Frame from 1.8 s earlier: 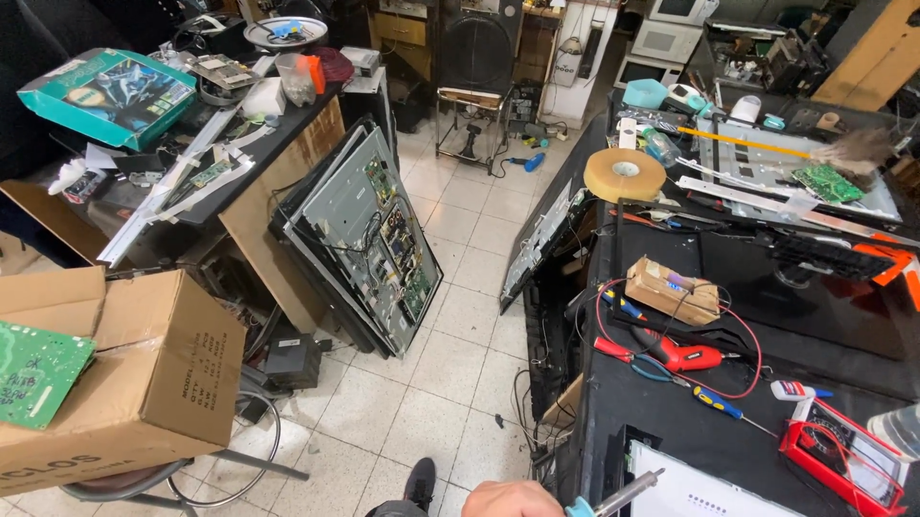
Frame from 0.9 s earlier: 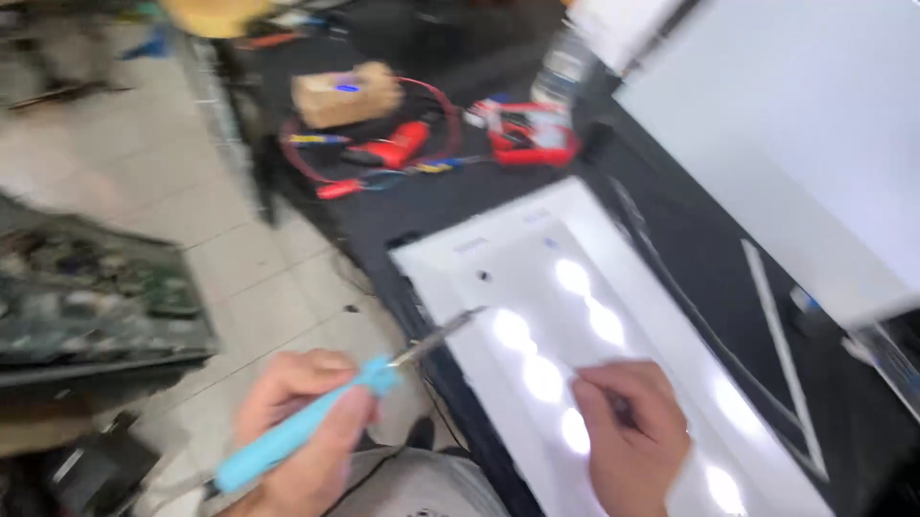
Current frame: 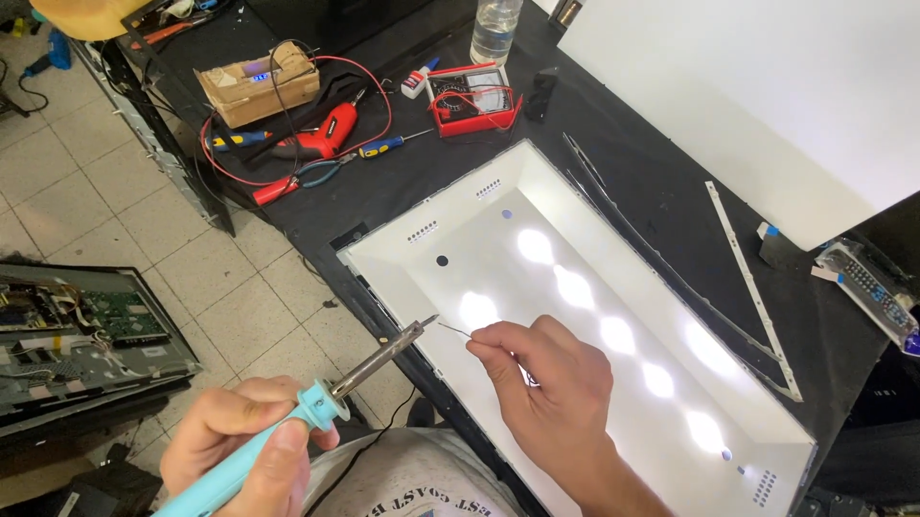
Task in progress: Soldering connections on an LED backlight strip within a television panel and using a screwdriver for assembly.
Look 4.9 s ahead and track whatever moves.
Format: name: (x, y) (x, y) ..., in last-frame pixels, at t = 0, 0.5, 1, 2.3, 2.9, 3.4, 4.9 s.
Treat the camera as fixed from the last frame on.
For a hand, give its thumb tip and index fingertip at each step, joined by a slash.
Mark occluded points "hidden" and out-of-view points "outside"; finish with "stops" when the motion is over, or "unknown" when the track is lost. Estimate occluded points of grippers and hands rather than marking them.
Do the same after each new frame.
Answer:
light blue soldering iron: (310, 412) (313, 418) (313, 422) (322, 432) (324, 428) stops
left hand: (293, 425)/(288, 421) (302, 433)/(293, 424) (302, 438)/(292, 430) (318, 445)/(297, 441) (321, 441)/(300, 435) (323, 435)/(301, 431) (314, 432)/(296, 426)
right hand: (484, 339)/(484, 342) (483, 336)/(481, 340) (482, 334)/(480, 338) (476, 333)/(473, 338) (477, 330)/(471, 335) stops

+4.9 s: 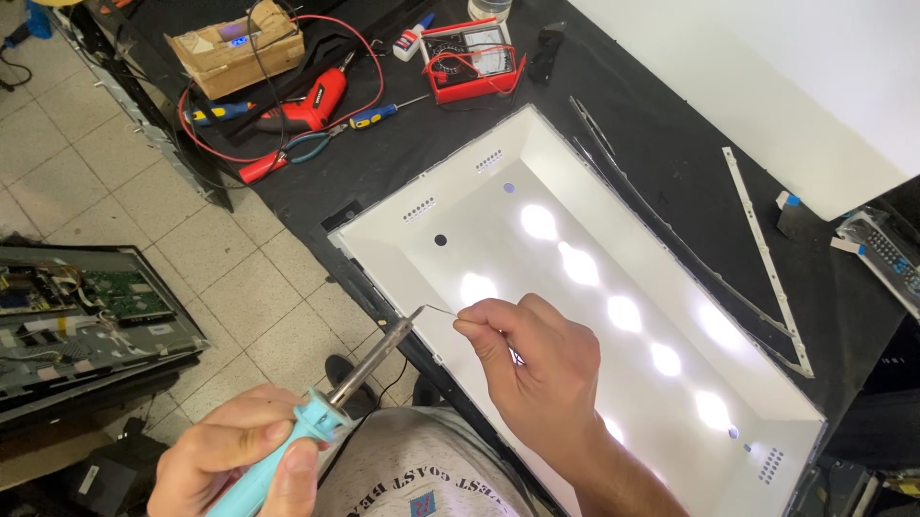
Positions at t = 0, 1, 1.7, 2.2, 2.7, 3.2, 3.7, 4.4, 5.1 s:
light blue soldering iron: (313, 428) (103, 320) (283, 248) (454, 260) (461, 248) (462, 251) (464, 251) (470, 252) (472, 250)
short piece of solder wire: (447, 313) (375, 167) stops
left hand: (305, 439)/(284, 434) (114, 300)/(106, 324) (266, 236)/(264, 248) (465, 259)/(459, 259) (477, 252)/(468, 256) (476, 254)/(468, 257) (479, 253)/(470, 255) (487, 257)/(476, 256) (487, 256)/(479, 256)
right hand: (475, 316)/(470, 321) (387, 128)/(388, 119) (473, 366)/(468, 365) (508, 414)/(500, 413) (465, 370)/(460, 370) (467, 372)/(463, 373) (467, 370)/(464, 371) (447, 367)/(459, 359) (447, 366)/(457, 360)

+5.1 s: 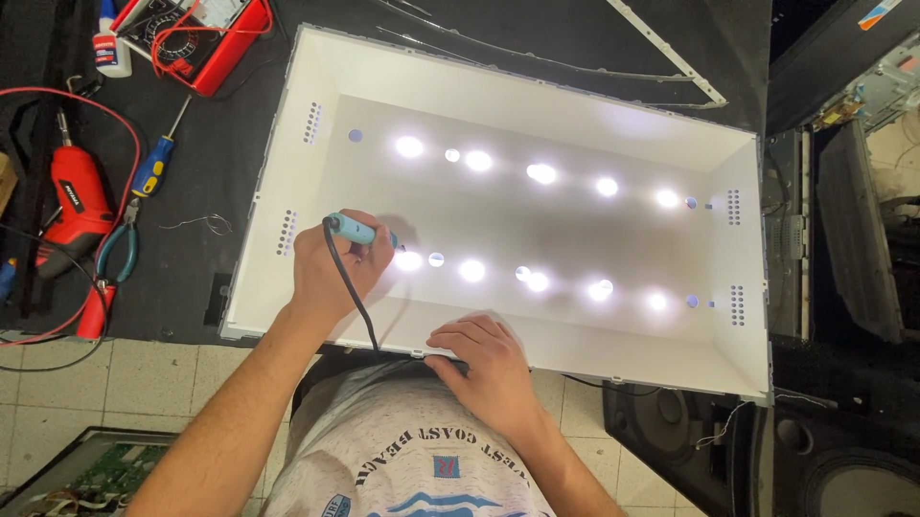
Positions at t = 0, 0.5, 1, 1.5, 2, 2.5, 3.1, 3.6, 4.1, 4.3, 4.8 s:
light blue soldering iron: (364, 234) (365, 234) (365, 234) (364, 234) (359, 236) (360, 233) (362, 225) (334, 250) (328, 252) (329, 254) (336, 257)
left hand: (382, 229)/(375, 234) (383, 229)/(376, 234) (383, 228)/(376, 233) (380, 228)/(374, 233) (376, 229)/(370, 235) (377, 229)/(370, 235) (379, 222)/(373, 228) (344, 241)/(347, 243) (338, 243)/(341, 245) (338, 244)/(341, 245) (348, 248)/(345, 251)

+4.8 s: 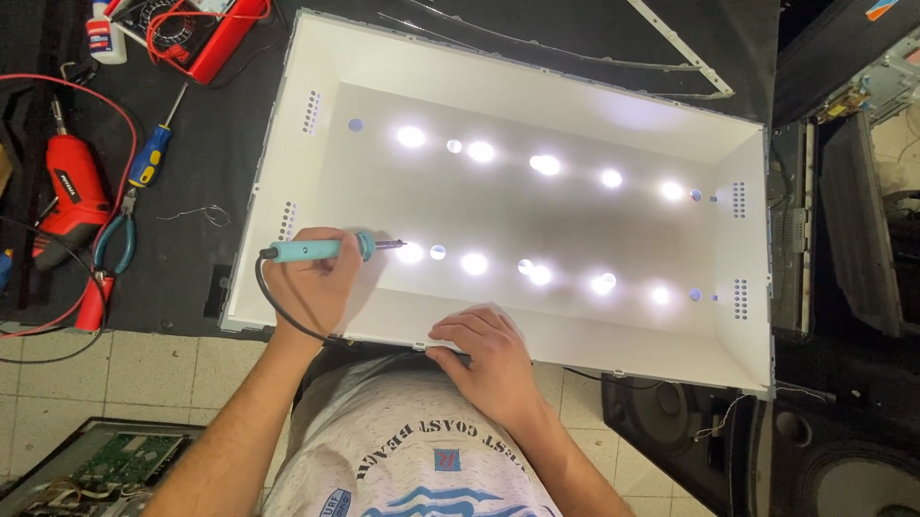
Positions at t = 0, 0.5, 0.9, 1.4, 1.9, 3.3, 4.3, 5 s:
light blue soldering iron: (336, 248) (341, 247) (352, 241) (352, 235) (349, 246) (362, 236) (361, 228) (370, 230)
left hand: (349, 239)/(346, 242) (356, 239)/(355, 240) (367, 238)/(365, 240) (364, 232)/(364, 235) (363, 238)/(360, 239) (375, 232)/(371, 236) (376, 221)/(373, 231) (384, 220)/(384, 234)
right hand: (432, 346)/(432, 335) (432, 347)/(432, 335) (432, 347)/(432, 335) (432, 347)/(432, 336) (430, 347)/(431, 334) (446, 276)/(444, 263) stops

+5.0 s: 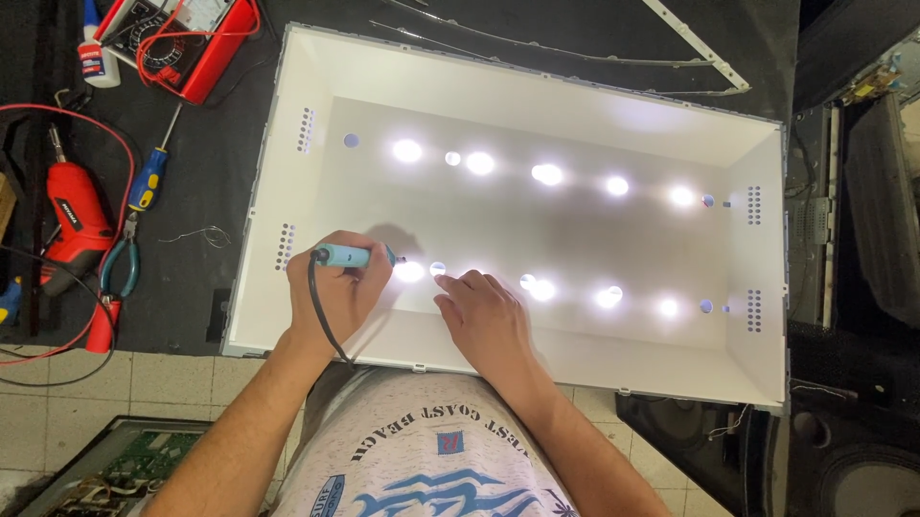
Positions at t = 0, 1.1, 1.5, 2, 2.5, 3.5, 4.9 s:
light blue soldering iron: (362, 257) (361, 258) (359, 257) (352, 254) (330, 266) (352, 266) (358, 258)
left hand: (376, 247)/(377, 260) (376, 246)/(375, 259) (375, 247)/(373, 258) (368, 248)/(364, 256) (342, 250)/(341, 260) (365, 251)/(362, 259) (373, 246)/(374, 260)

